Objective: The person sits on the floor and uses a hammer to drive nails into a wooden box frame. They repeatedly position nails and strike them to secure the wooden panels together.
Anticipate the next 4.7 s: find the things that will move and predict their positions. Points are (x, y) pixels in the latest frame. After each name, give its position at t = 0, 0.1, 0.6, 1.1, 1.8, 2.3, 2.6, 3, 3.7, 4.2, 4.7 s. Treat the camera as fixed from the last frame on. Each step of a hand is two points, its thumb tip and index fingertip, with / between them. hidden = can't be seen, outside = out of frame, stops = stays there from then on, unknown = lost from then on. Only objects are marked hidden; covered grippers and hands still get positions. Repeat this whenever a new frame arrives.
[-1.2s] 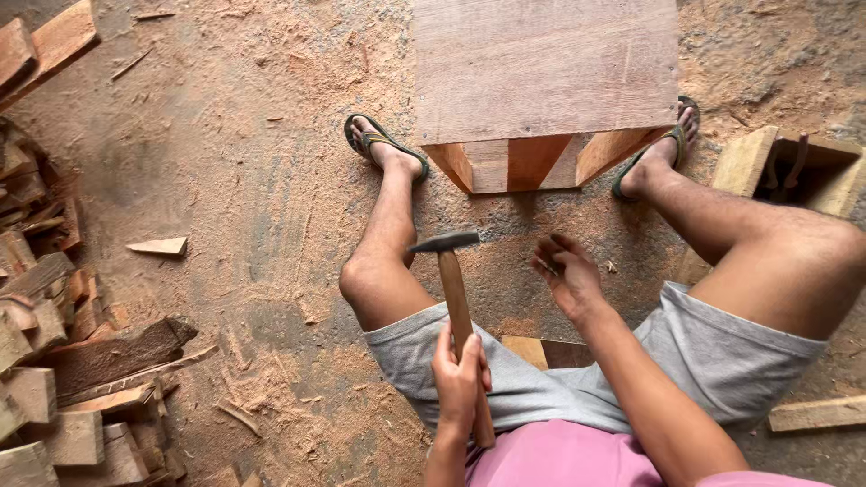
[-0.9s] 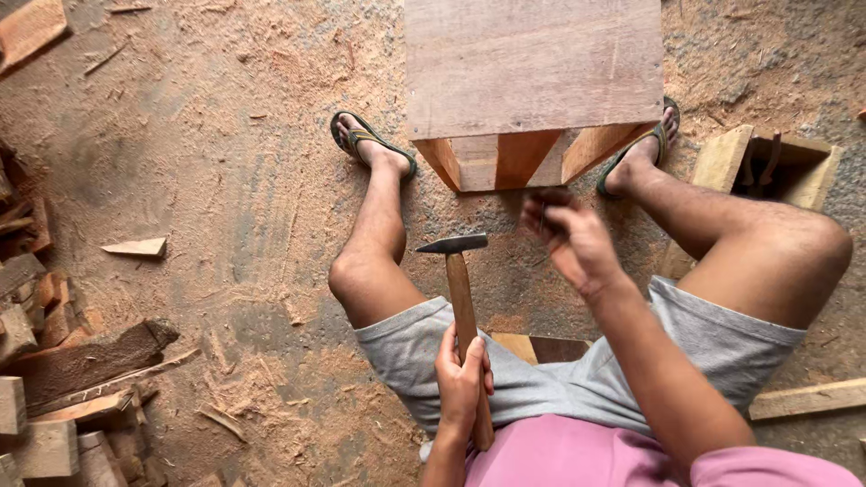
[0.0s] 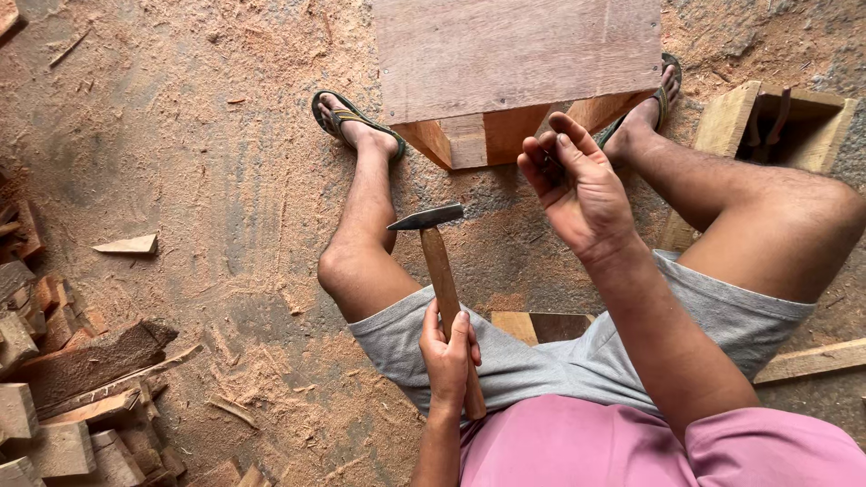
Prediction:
hammer with wooden handle: (441, 276) (439, 273) (434, 248) (422, 248) (443, 217) (473, 167) (474, 157) (476, 141) (479, 140) (478, 162) (399, 221)
left hand: (464, 313)/(457, 295) (465, 309)/(455, 295) (464, 290)/(449, 275) (449, 288)/(442, 278) (449, 252)/(423, 218) (455, 225)/(434, 177) (448, 210)/(437, 168) (453, 198)/(443, 158) (452, 202)/(443, 163) (457, 211)/(444, 163) (415, 271)/(400, 243)
right hand: (564, 136)/(555, 120) (564, 135)/(554, 120) (536, 101)/(538, 98) (537, 84)/(543, 84) (532, 93)/(542, 88) (534, 90)/(543, 85) (531, 95)/(540, 95) (626, 35)/(604, 32) (643, 33)/(631, 24) (621, 39)/(607, 29) (821, 39)/(826, 54)

